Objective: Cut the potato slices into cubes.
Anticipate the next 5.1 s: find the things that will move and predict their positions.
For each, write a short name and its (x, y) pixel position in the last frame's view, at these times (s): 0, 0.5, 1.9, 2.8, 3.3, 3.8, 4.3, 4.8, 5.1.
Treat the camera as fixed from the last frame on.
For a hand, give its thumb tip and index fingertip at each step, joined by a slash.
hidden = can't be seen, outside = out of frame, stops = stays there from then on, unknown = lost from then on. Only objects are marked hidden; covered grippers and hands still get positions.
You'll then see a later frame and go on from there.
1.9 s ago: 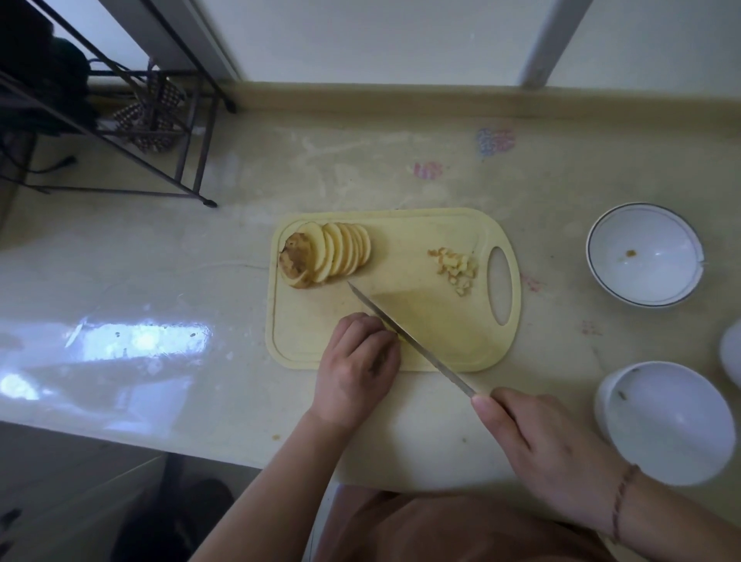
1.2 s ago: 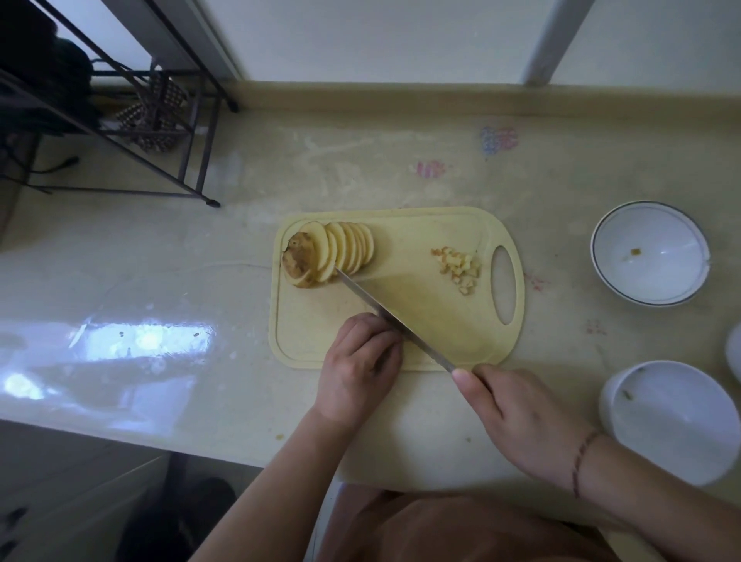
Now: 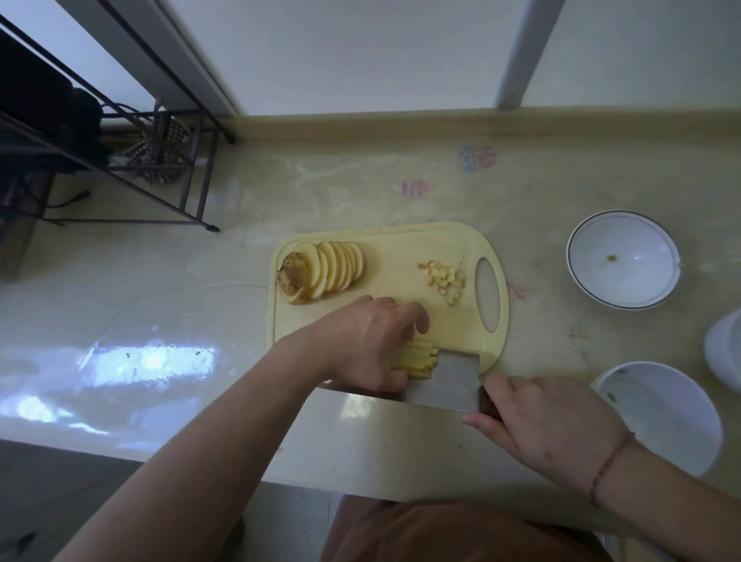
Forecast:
steel cleaver with wooden handle: (424, 382) (425, 383) (467, 333) (468, 332) (466, 333) (465, 330) stops
bunch of potato strips: (415, 358) (410, 345) (391, 321) (388, 317) (389, 318) (388, 317) stops
left hand: (410, 372)/(428, 325) (409, 363)/(431, 309) (384, 342)/(382, 302) (373, 316)/(372, 301) (373, 317)/(373, 315) (369, 305)/(375, 297) (357, 312)/(367, 300) (365, 309)/(371, 306) (362, 299)/(368, 287)
right hand: (463, 401)/(506, 406) (470, 405)/(514, 413) (532, 400)/(558, 433) (528, 394)/(557, 430) (528, 395)/(557, 432) (531, 395)/(556, 431) (532, 394)/(554, 429) (527, 387)/(556, 424) (526, 386)/(555, 423)

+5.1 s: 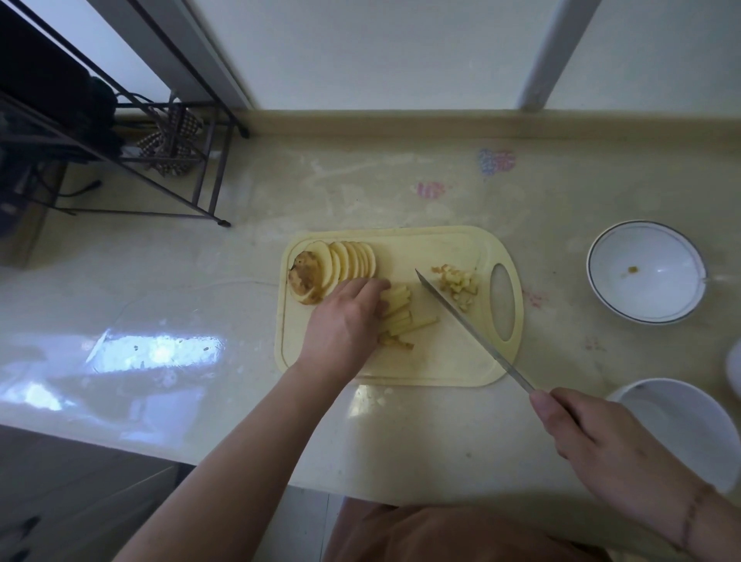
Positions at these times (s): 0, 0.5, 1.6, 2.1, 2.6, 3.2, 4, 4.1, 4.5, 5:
steel cleaver with wooden handle: (478, 335) (479, 337) (479, 337) (475, 333) (475, 334) (477, 333) (471, 333) (468, 330) (444, 330) (437, 335)
bunch of potato strips: (396, 316) (402, 318) (404, 328) (391, 331) (393, 332) (396, 326) (397, 326) (398, 327) (412, 327) (411, 327)
left hand: (373, 301)/(380, 289) (396, 323)/(389, 305) (416, 353)/(417, 322) (368, 354)/(360, 350) (382, 352)/(382, 352) (376, 307)/(378, 297) (396, 365)/(384, 299) (395, 358)/(382, 300) (424, 350)/(393, 308) (424, 352)/(392, 312)
right hand: (546, 402)/(570, 438) (550, 406)/(568, 441) (537, 403)/(565, 444) (538, 398)/(565, 436) (536, 400)/(564, 437) (539, 399)/(566, 433) (530, 397)/(555, 436) (529, 396)/(551, 434) (500, 403)/(510, 438) (489, 403)/(504, 443)

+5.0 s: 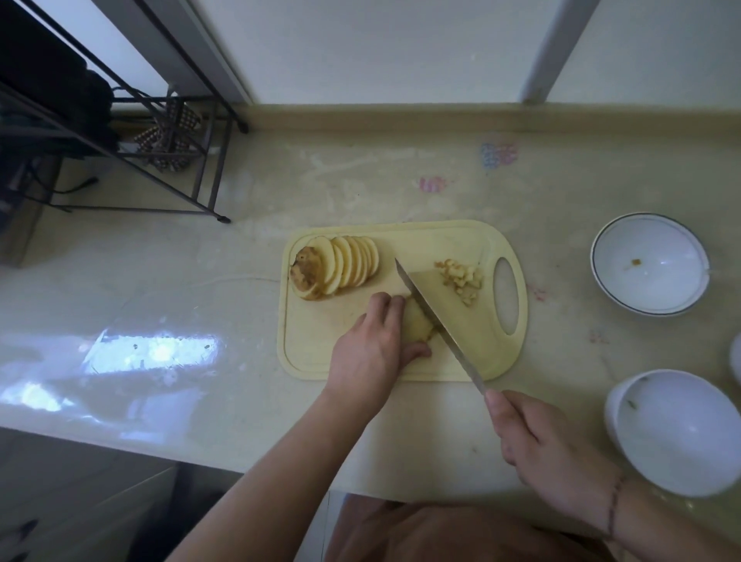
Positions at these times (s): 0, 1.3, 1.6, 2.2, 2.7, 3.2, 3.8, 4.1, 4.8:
steel cleaver with wooden handle: (442, 329) (444, 341) (448, 315) (436, 338) (430, 322) (428, 341) (421, 337) (420, 330) (457, 294)
bunch of potato strips: (415, 322) (412, 340) (411, 340) (409, 343) (407, 344) stops
left hand: (428, 348)/(395, 307) (418, 336)/(416, 317) (419, 337)/(412, 321) (416, 335)/(411, 323) (417, 338)/(408, 324) (411, 340)/(404, 328) (410, 340)/(405, 326) (411, 340)/(404, 326) (409, 341)/(399, 331)
right hand: (498, 395)/(511, 436) (496, 392)/(509, 437) (502, 367)/(510, 419) (497, 406)/(515, 442) (494, 380)/(496, 421) (487, 408)/(507, 444) (475, 394)/(490, 431) (480, 384)/(491, 426) (510, 331)/(529, 382)

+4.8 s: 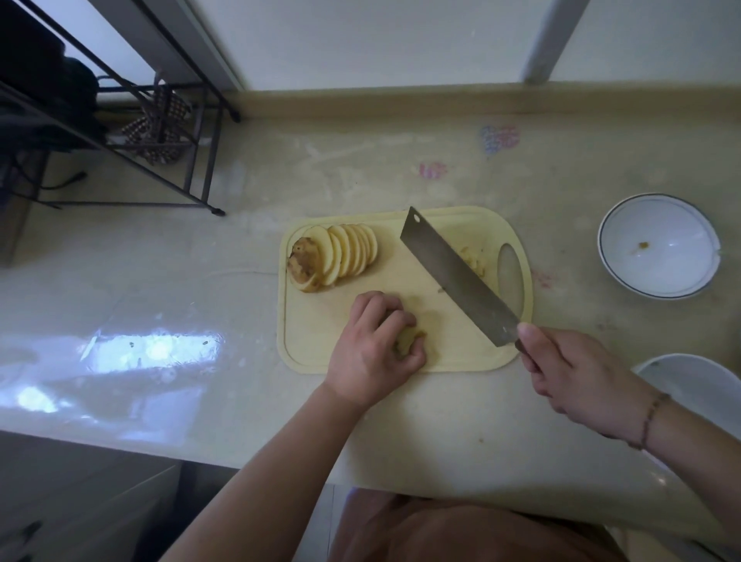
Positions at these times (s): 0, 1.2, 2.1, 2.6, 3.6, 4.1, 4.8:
steel cleaver with wooden handle: (462, 282) (422, 332) (462, 275) (470, 303) (475, 315) (461, 310) (455, 318)
bunch of potato strips: (408, 338) (400, 341) (400, 345) (409, 326) (409, 326) (409, 326) (407, 317)
left hand: (413, 332)/(402, 321) (410, 333)/(402, 322) (403, 335)/(398, 332) (437, 298)/(427, 291) (462, 267)/(452, 266) (399, 327)/(375, 302) (409, 342)/(396, 299)
right hand: (518, 318)/(537, 370) (485, 388)/(508, 428) (530, 321)/(549, 363) (524, 346)/(545, 354) (527, 357)/(541, 350) (527, 360)/(550, 410) (529, 376)/(541, 415)

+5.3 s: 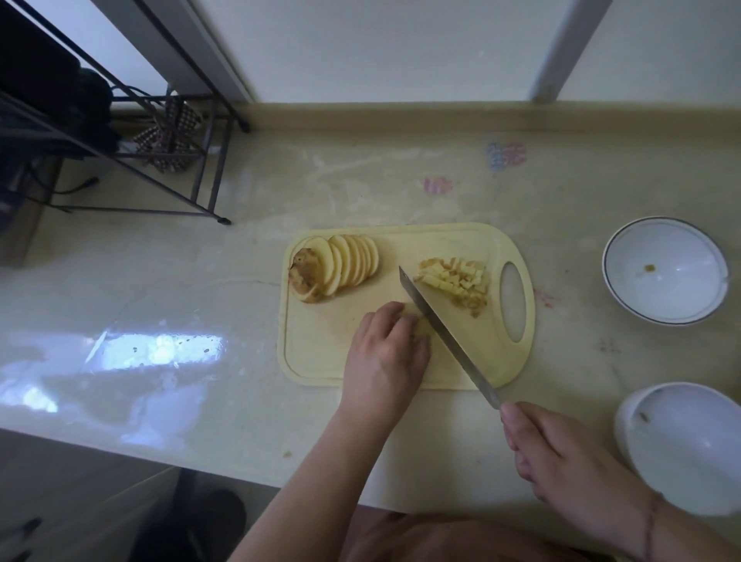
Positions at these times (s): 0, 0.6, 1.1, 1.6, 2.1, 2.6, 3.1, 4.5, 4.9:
steel cleaver with wooden handle: (450, 340) (453, 346) (444, 343) (441, 325) (449, 360) (441, 327) (436, 352) (457, 306) (460, 312)
bunch of potato strips: (419, 329) (422, 329) (421, 333) (420, 337) (420, 338) (419, 338) (415, 342) (415, 356) hidden
left hand: (418, 338)/(409, 321) (415, 337)/(413, 324) (415, 335)/(418, 327) (413, 336)/(407, 328) (413, 333)/(413, 332) (414, 336)/(413, 334) (402, 338)/(400, 337) (430, 344)/(424, 331) (427, 315)/(438, 308)
right hand: (507, 405)/(521, 450) (522, 417)/(529, 443) (504, 406)/(516, 447) (507, 392)/(522, 434) (525, 435)/(535, 463) (505, 388)/(514, 429) (510, 425)/(528, 457) (524, 362)/(545, 400) (537, 378)/(564, 410)

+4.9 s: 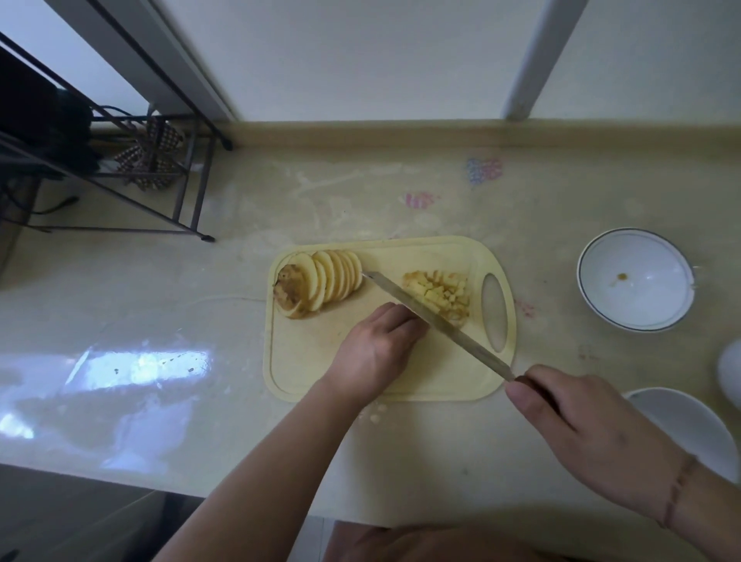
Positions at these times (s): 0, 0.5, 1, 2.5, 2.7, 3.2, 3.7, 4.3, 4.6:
steel cleaver with wooden handle: (441, 326) (452, 340) (459, 357) (454, 367) (453, 366) (449, 366) (453, 339) (453, 324) (465, 300)
round potato slice: hidden hidden hidden (363, 263) (362, 260) (331, 306) (358, 357) stops
left hand: (412, 328)/(422, 320) (345, 330)/(353, 323) (429, 319)/(420, 319) (369, 274)/(361, 259) (371, 263)/(365, 262) (332, 319)/(322, 327) (369, 366)/(366, 351) (382, 354)/(377, 339) (441, 332)/(432, 287)
right hand: (516, 390)/(544, 419) (529, 402)/(554, 413) (502, 401)/(545, 408) (532, 425)/(558, 421) (523, 417)/(560, 421) (529, 434)/(545, 452) (514, 389)/(537, 436) (512, 385)/(525, 428) (517, 372)/(532, 412)

